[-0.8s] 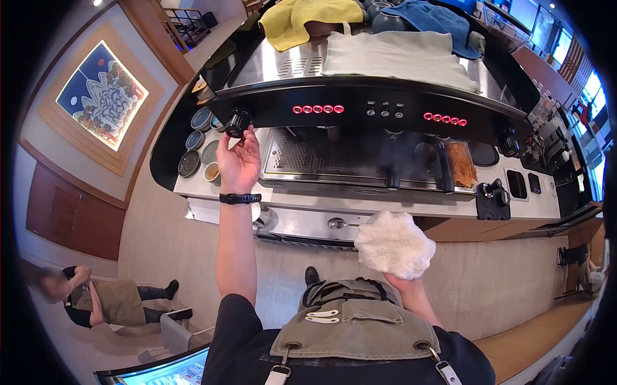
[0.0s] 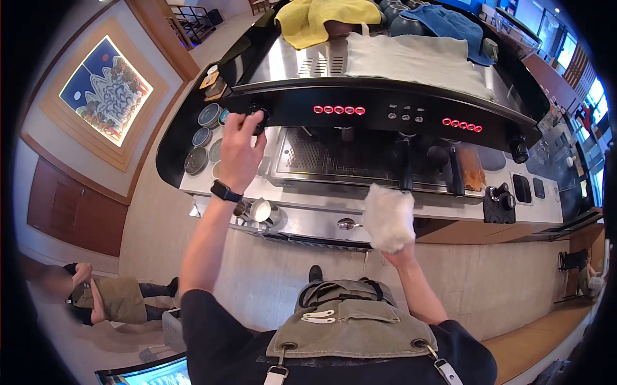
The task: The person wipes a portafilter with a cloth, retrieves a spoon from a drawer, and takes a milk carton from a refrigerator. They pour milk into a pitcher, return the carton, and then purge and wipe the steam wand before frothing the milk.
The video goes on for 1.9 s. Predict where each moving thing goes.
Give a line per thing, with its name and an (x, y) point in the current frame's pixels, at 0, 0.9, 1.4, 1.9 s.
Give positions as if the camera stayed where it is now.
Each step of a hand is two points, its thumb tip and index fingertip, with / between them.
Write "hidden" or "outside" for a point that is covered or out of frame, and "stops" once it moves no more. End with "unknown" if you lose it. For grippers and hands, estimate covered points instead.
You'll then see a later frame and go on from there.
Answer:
white cloth: (389, 218) (285, 186) (291, 194) (322, 226)
metal steam wand: hidden (266, 148) (266, 148) (295, 145)
left hand: (261, 133)/(259, 115) (249, 190)/(248, 183) (261, 171)/(264, 167) (305, 147)/(304, 147)
right hand: (404, 218)/(391, 199) (289, 176)/(293, 172) (298, 186)/(297, 179) (330, 212)/(322, 207)

